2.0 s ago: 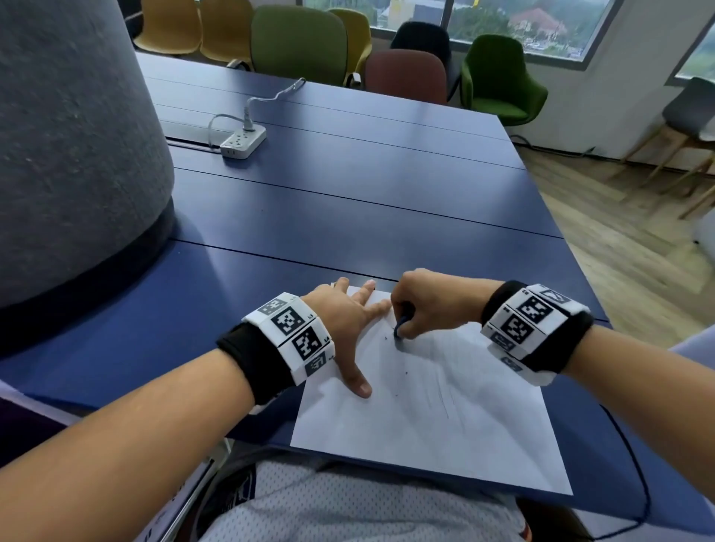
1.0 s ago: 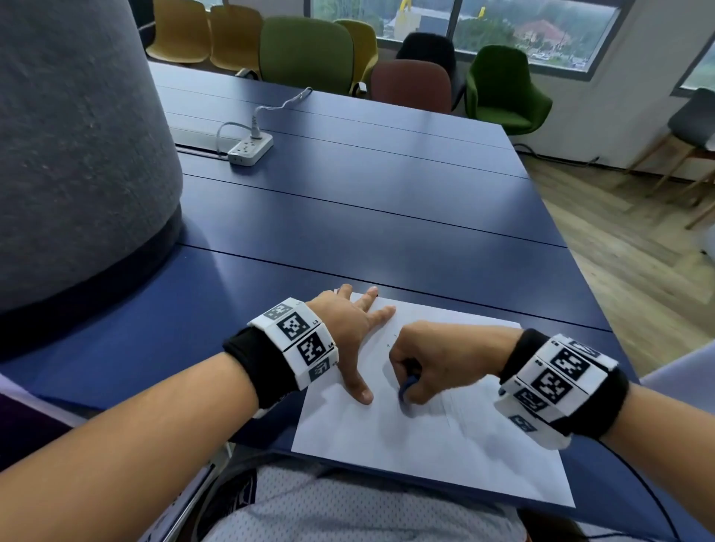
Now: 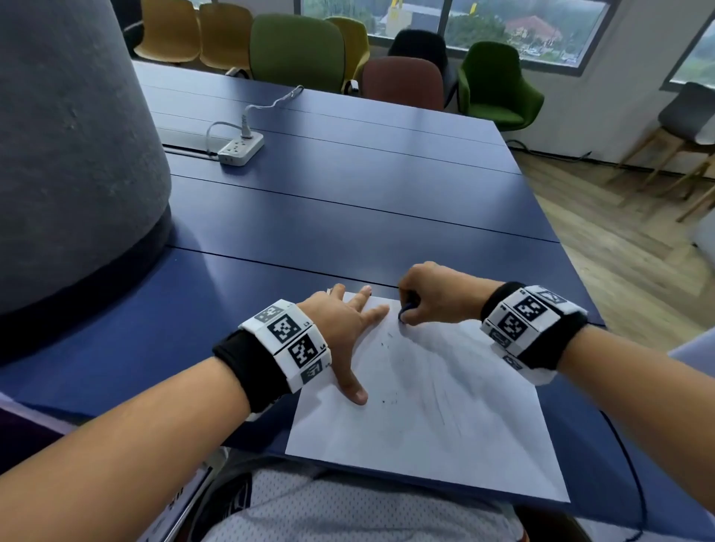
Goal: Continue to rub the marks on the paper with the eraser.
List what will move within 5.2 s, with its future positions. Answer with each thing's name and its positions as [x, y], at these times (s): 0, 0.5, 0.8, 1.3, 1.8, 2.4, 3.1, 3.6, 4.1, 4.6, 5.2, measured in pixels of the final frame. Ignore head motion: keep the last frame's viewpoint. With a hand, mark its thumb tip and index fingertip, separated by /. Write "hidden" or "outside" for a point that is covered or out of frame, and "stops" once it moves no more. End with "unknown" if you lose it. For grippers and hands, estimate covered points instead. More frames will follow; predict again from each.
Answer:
blue eraser: [407, 310] [399, 340] [403, 336] [409, 312] [409, 324] [416, 326] [418, 322] [414, 375] [406, 357] [411, 381] [419, 388]
right hand: [404, 317]/[411, 313] [396, 352]/[404, 342] [400, 347]/[407, 339] [407, 322]/[413, 317] [405, 332]/[413, 324] [414, 333]/[421, 328] [419, 328]/[421, 326] [409, 389]/[416, 377] [402, 372]/[409, 362] [409, 391]/[420, 381] [416, 385]/[440, 389]

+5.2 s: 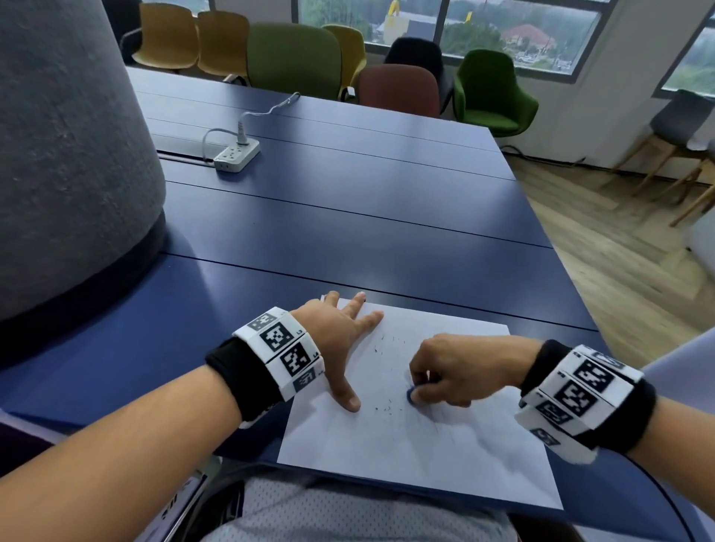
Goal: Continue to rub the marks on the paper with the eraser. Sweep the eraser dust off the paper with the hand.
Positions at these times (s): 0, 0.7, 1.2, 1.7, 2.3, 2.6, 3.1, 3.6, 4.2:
blue eraser: [412, 394] [412, 370] [414, 408] [416, 393] [419, 402] [416, 411] [407, 393] [402, 397] [472, 433]
right hand: [409, 391]/[433, 395] [409, 369]/[439, 374] [413, 403]/[444, 407] [412, 393]/[447, 399] [416, 399]/[451, 406] [412, 404]/[448, 409] [403, 394]/[437, 399] [400, 395]/[435, 399] [458, 432]/[481, 451]

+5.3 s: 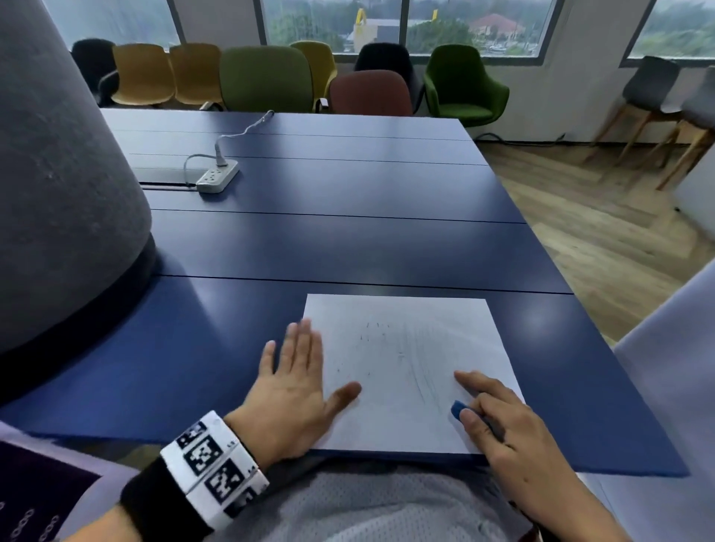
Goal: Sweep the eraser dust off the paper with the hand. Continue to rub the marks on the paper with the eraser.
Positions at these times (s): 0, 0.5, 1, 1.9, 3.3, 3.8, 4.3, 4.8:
blue eraser: [460, 411] [460, 412] [460, 411] [460, 410] [418, 377] [404, 396] [397, 377] [406, 378]
left hand: [356, 384]/[322, 327] [331, 374]/[283, 336] [444, 394]/[432, 332] [359, 345]/[325, 305] [361, 442]/[383, 333] stops
right hand: [457, 412]/[465, 435] [462, 415]/[467, 438] [465, 415]/[471, 436] [459, 405]/[465, 436] [413, 377]/[419, 377] [401, 399]/[405, 393] [397, 379]/[399, 382] [404, 379]/[404, 375]

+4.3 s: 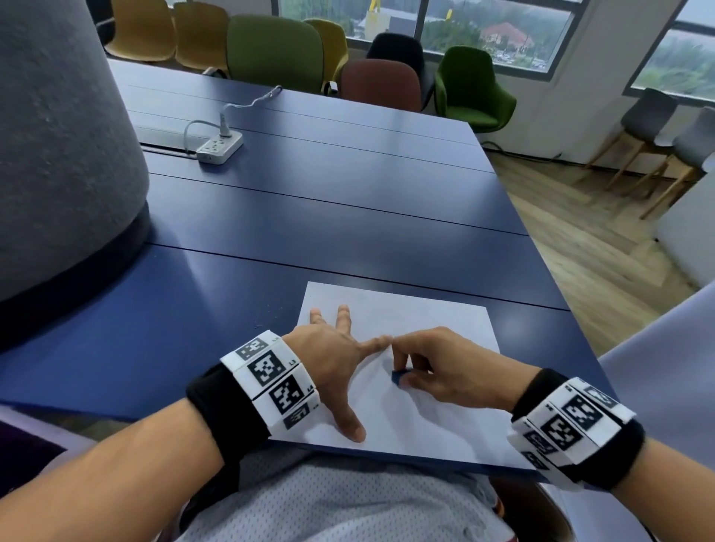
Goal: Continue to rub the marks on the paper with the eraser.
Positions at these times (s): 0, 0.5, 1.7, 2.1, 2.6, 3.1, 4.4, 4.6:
blue eraser: [400, 377] [407, 379] [403, 337] [409, 363] [403, 321] stops
left hand: [360, 439]/[393, 329] [359, 441]/[388, 327] [366, 394]/[389, 299] stops
right hand: [399, 378]/[402, 382] [405, 379]/[405, 375] [405, 339]/[406, 337] [415, 366]/[409, 365] [401, 324]/[407, 321] [405, 335]/[404, 330] stops

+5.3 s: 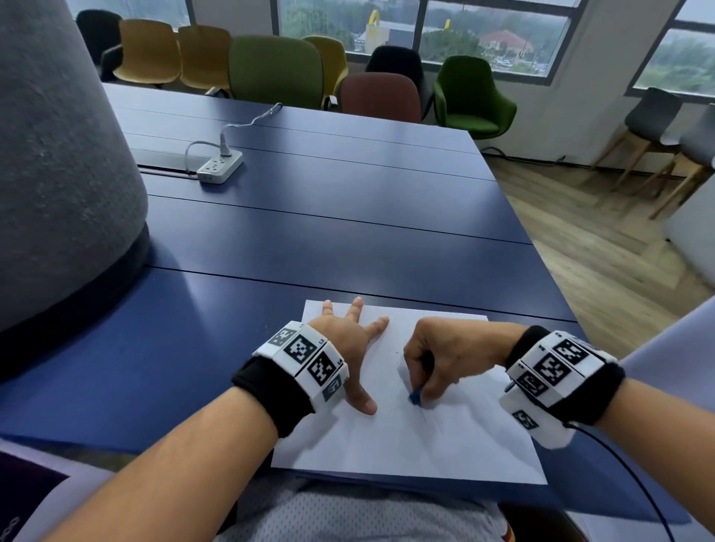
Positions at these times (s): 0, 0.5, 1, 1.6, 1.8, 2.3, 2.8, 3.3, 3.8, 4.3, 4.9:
blue eraser: [416, 396] [413, 383] [413, 391] [412, 352] [415, 324] [415, 350] [411, 333] [415, 351] [410, 341] [410, 348] [423, 385]
right hand: [421, 403]/[422, 394] [420, 393]/[420, 386] [416, 397]/[417, 390] [417, 357]/[415, 352] [419, 328]/[418, 325] [420, 353]/[416, 350] [414, 337]/[413, 335] [417, 355]/[418, 350] [415, 347]/[415, 342] [415, 357]/[415, 352] [429, 393]/[425, 384]

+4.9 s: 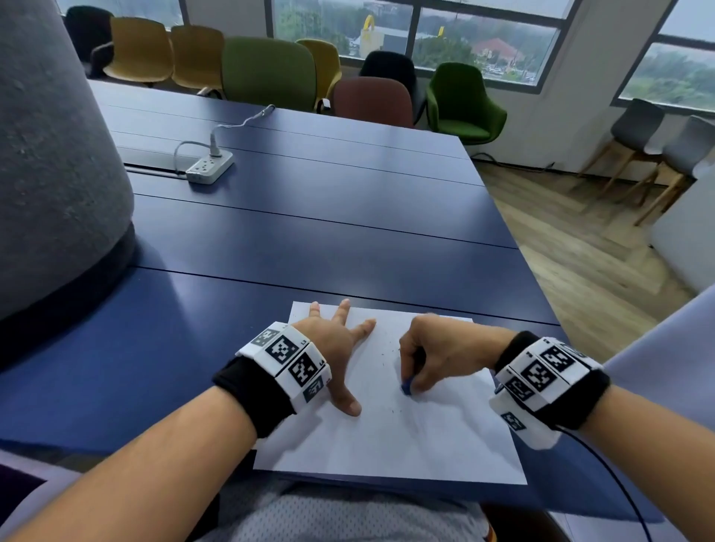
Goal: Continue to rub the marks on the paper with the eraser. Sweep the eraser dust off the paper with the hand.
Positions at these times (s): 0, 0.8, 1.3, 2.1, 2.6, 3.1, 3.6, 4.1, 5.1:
blue eraser: [408, 387] [406, 408] [420, 397] [415, 390] [404, 336] [404, 377] [402, 340] [402, 338] [410, 354]
right hand: [413, 395]/[410, 386] [413, 418]/[407, 410] [428, 405]/[423, 398] [422, 397]/[417, 389] [406, 343]/[408, 338] [409, 381]/[410, 373] [406, 346]/[412, 339] [407, 345]/[411, 339] [414, 362]/[422, 356]

